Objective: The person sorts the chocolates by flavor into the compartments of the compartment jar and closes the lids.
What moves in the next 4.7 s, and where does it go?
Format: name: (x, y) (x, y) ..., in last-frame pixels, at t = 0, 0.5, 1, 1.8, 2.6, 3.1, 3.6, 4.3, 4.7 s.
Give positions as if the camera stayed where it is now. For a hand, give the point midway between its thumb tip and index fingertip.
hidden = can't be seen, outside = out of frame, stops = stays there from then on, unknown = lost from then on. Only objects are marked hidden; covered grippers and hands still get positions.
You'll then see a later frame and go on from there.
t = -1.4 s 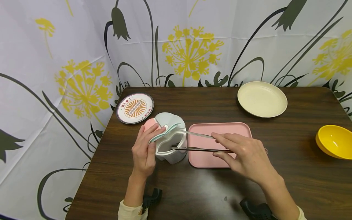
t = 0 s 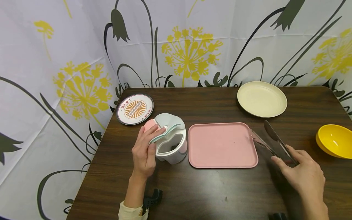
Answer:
mint green jar lid: (166, 133) (166, 133) (166, 133) (166, 133) (166, 133) (166, 134) (164, 139) (167, 142) (167, 143)
right hand: (270, 150) (276, 153) (274, 153) (274, 153) (226, 135) (175, 137) (167, 135) (172, 140) (172, 142)

